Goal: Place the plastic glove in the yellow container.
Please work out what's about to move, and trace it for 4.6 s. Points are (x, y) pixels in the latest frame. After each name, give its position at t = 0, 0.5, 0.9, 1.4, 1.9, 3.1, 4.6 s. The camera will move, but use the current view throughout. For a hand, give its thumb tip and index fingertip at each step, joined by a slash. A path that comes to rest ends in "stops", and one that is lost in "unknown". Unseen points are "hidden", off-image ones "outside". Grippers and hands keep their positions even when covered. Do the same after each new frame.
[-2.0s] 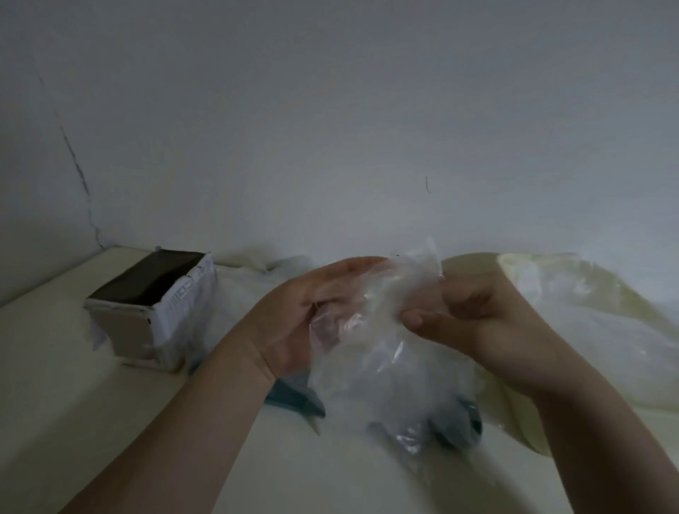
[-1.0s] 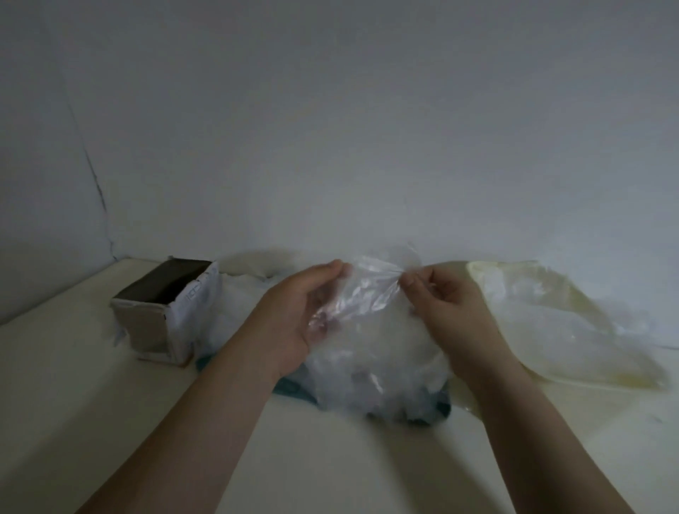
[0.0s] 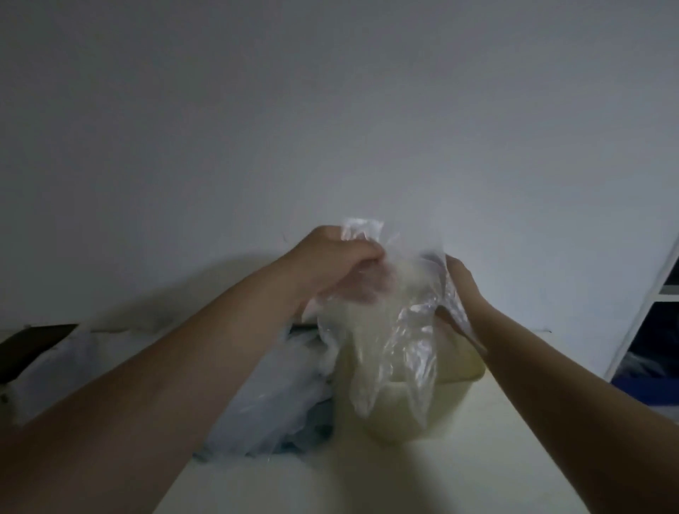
clear plastic glove: (430, 318) (405, 341) (394, 333) hidden hidden hidden hidden
clear plastic glove: (384, 318) (393, 330) (389, 328) (393, 337) hidden hidden hidden
clear plastic glove: hidden hidden hidden (266, 393) (226, 387) (246, 420) (237, 389)
clear plastic glove: hidden hidden hidden hidden hidden (240, 405) (199, 388)
left hand: (381, 254)/(382, 265) (373, 280)/(368, 266) (306, 328)/(307, 327) (250, 391)/(250, 392) (229, 340)/(237, 345) (242, 391)/(249, 382) (193, 312)/(201, 332)
right hand: (428, 266)/(421, 274) (365, 322)/(369, 292) (363, 357)/(365, 338) (286, 337)/(268, 317) (232, 357)/(235, 321) (233, 380)/(232, 392) (237, 353)/(231, 357)

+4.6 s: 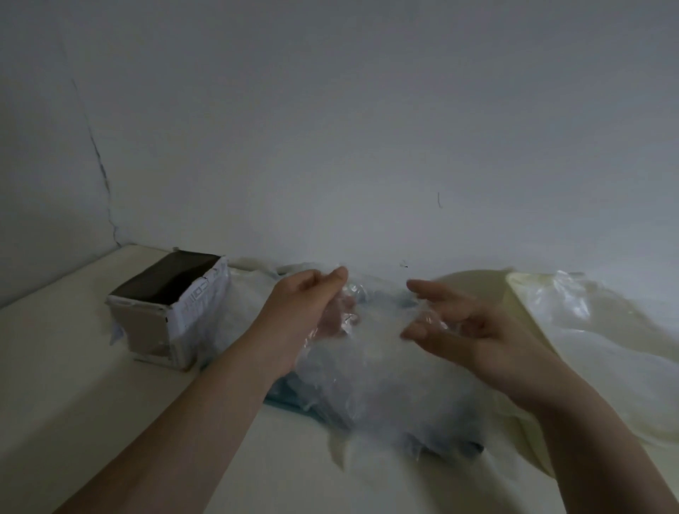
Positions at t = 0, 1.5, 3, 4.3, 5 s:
clear plastic glove: (398, 371) (642, 350) (559, 337) hidden hidden
clear plastic glove: (345, 355) (479, 296) (558, 330) (590, 353) hidden
clear plastic glove: hidden hidden hidden (378, 381) (370, 354)
left hand: (348, 271)/(347, 293) (464, 268)/(471, 268) (569, 355)/(536, 295) (372, 373)/(376, 367) (360, 267)/(377, 289)
right hand: (409, 332)/(403, 335) (658, 250)/(646, 272) (521, 365)/(515, 351) (385, 369)/(380, 314) (405, 300)/(402, 320)

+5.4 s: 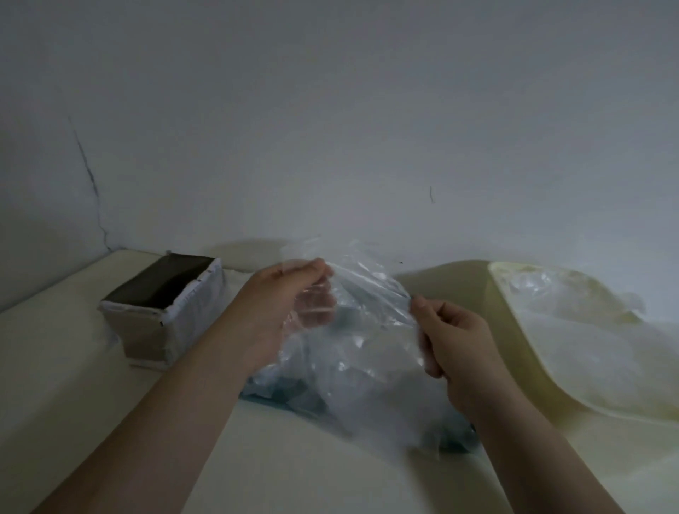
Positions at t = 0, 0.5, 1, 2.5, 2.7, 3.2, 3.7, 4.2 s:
clear plastic glove: (361, 334) (378, 374) (380, 350) (374, 369) (362, 378) (360, 362) (369, 357) (412, 354)
left hand: (323, 266)/(332, 275) (372, 306)/(381, 318) (291, 274)/(291, 282) (357, 291)/(351, 296) (358, 290)/(370, 291) (320, 241)/(352, 280) (337, 276)/(350, 293) (332, 289)/(344, 295)
right hand: (418, 300)/(419, 332) (397, 300)/(373, 309) (415, 283)/(427, 321) (392, 332)/(388, 334) (379, 353)/(377, 356) (394, 311)/(401, 338) (419, 293)/(423, 320) (460, 258)/(453, 278)

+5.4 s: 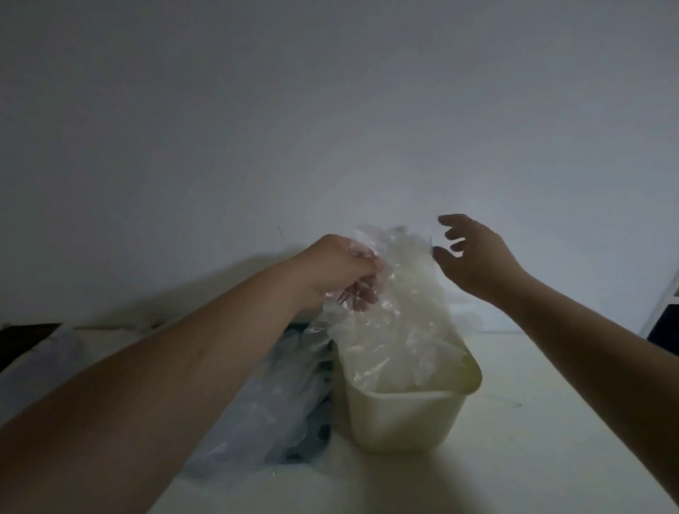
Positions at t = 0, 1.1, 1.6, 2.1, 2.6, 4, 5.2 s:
clear plastic glove: (393, 313) (379, 348) (379, 348) hidden hidden hidden hidden
clear plastic glove: hidden hidden (230, 406) (169, 430) (166, 419) (198, 390) (217, 377)
left hand: (379, 271)/(376, 278) (245, 371)/(254, 357) (218, 370)/(215, 382) (197, 338)/(204, 342) (173, 335)/(184, 330) (167, 379)/(166, 377) (115, 322)/(112, 319)
right hand: (428, 252)/(437, 222) (341, 327)/(355, 314) (247, 320)/(240, 298) (229, 338)/(226, 332) (258, 309)/(274, 275) (217, 326)/(212, 338) (243, 328)/(237, 341)

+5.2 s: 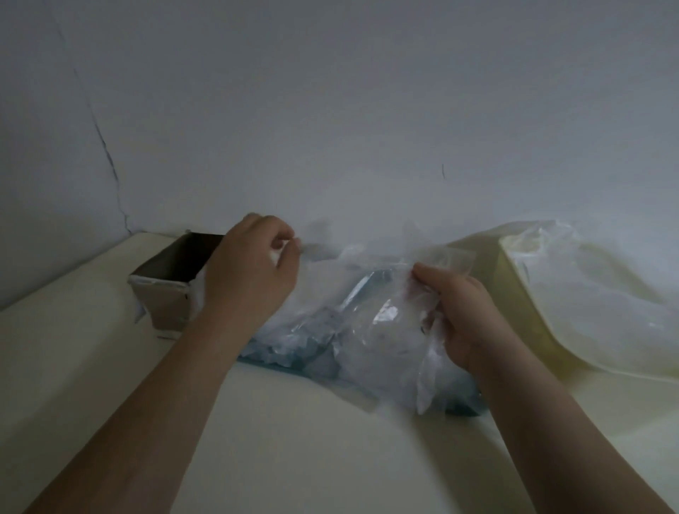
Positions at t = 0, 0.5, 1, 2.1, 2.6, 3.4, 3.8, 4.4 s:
clear plastic glove: (387, 313) (406, 314) (414, 324) (524, 286) (645, 298) (593, 296) (574, 299) (612, 316)
left hand: (297, 242)/(293, 239) (352, 277)/(371, 264) (375, 287)/(381, 297) (399, 263)/(376, 261) (587, 239)/(572, 249) (563, 267)/(547, 250) (463, 315)/(453, 308) (393, 333)/(387, 347)
right hand: (413, 269)/(407, 281) (425, 262)/(412, 284) (417, 265)/(397, 274) (544, 200)/(479, 230) (658, 256)/(633, 279) (566, 276)/(546, 258) (536, 332)/(532, 315) (444, 316)/(413, 285)

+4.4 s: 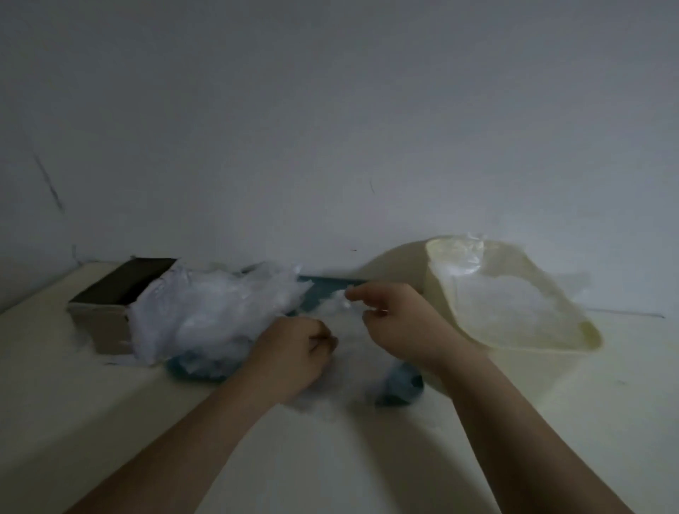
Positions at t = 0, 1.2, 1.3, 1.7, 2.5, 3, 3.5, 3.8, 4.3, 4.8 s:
clear plastic glove: (345, 350) (316, 333) (332, 337) (367, 362) (329, 357) (338, 350) (333, 338) (329, 344) (333, 330) (489, 277)
left hand: (332, 337)/(329, 351) (302, 285)/(308, 291) (319, 282)/(323, 295) (329, 374)/(319, 367) (308, 305)/(316, 307) (297, 273)/(318, 288) (315, 293)/(331, 285) (319, 304)/(338, 290) (322, 291)/(339, 295) (463, 232)/(460, 239)
right hand: (371, 316)/(345, 290) (353, 261)/(325, 289) (341, 282)/(335, 296) (344, 302)/(347, 312) (314, 336)/(318, 335) (336, 293)/(335, 298) (327, 281)/(324, 289) (334, 276)/(338, 278) (350, 256)/(364, 250) (517, 237)/(526, 200)

